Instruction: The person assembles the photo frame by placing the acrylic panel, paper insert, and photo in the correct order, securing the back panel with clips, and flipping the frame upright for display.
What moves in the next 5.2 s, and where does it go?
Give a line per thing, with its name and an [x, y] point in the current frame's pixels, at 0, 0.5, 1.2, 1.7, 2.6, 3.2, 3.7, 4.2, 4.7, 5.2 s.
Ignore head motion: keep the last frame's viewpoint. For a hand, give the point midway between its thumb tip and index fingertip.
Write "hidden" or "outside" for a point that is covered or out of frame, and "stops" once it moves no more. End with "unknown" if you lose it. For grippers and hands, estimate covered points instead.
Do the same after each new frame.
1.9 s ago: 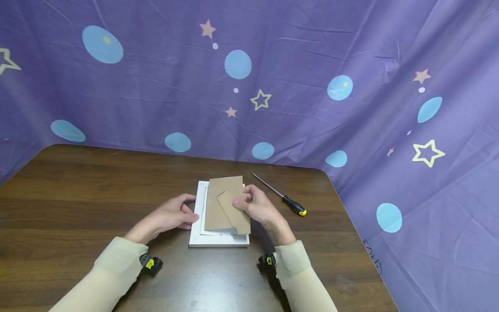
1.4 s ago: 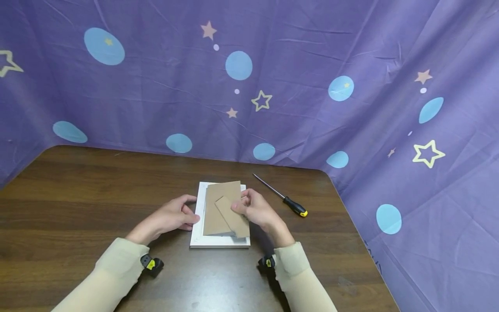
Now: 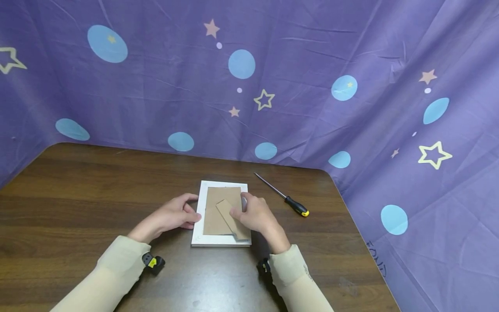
black and yellow screwdriver: [285, 197] [285, 197] [285, 197] [285, 197] [285, 197] [285, 197] [285, 199] [283, 194] [268, 199] [264, 196]
right hand: [231, 201] [230, 203] [229, 203] [229, 205] [256, 190] [282, 195] [283, 199] [282, 194] [267, 195] [263, 195]

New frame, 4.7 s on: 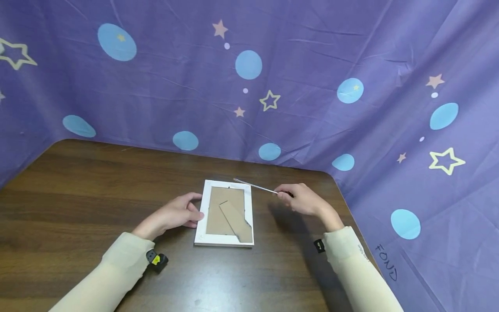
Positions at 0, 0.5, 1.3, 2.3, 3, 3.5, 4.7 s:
black and yellow screwdriver: [274, 192] [271, 191] [261, 173] [261, 175] [257, 174] [251, 174] [250, 192]
right hand: [271, 195] [266, 195] [263, 187] [265, 190] [262, 192] [262, 197] [258, 213]

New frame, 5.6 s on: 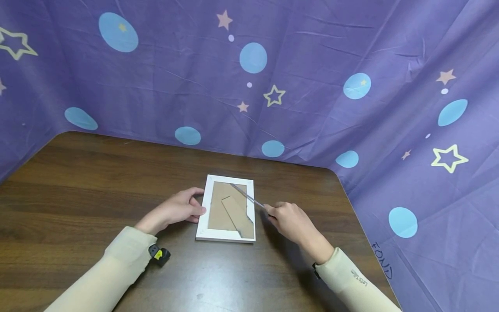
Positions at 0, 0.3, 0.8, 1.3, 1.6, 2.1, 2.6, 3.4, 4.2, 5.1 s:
black and yellow screwdriver: [264, 206] [266, 205] [268, 195] [256, 195] [252, 197] [250, 196] [244, 189] [237, 181] [241, 182] [256, 192]
right hand: [262, 214] [263, 211] [262, 196] [257, 196] [255, 196] [253, 193] [240, 188] [237, 179] [239, 182] [252, 194]

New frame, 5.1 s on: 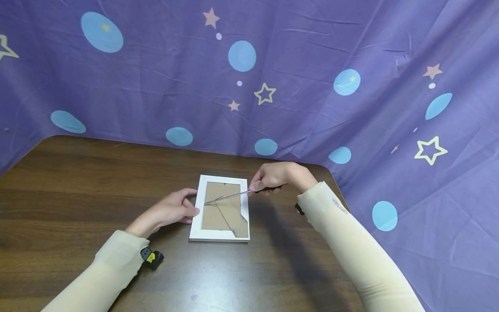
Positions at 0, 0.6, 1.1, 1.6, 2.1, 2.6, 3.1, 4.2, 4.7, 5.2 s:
black and yellow screwdriver: [249, 192] [253, 197] [254, 202] [255, 205] [255, 207] [255, 206] [255, 210] [278, 219] stops
right hand: [245, 193] [248, 198] [250, 205] [249, 209] [249, 210] [249, 211] [250, 213] [272, 221] stops

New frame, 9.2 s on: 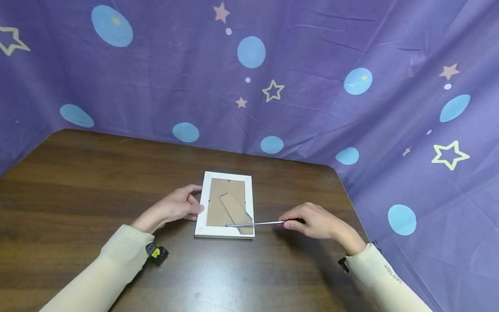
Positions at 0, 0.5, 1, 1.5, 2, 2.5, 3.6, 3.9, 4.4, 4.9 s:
black and yellow screwdriver: [282, 222] [281, 219] [278, 215] [279, 217] [280, 217] [280, 219] [298, 202] [298, 207] [296, 207] [295, 202]
right hand: [275, 224] [274, 221] [271, 216] [273, 219] [274, 220] [274, 221] [291, 205] [293, 208] [290, 209] [289, 204]

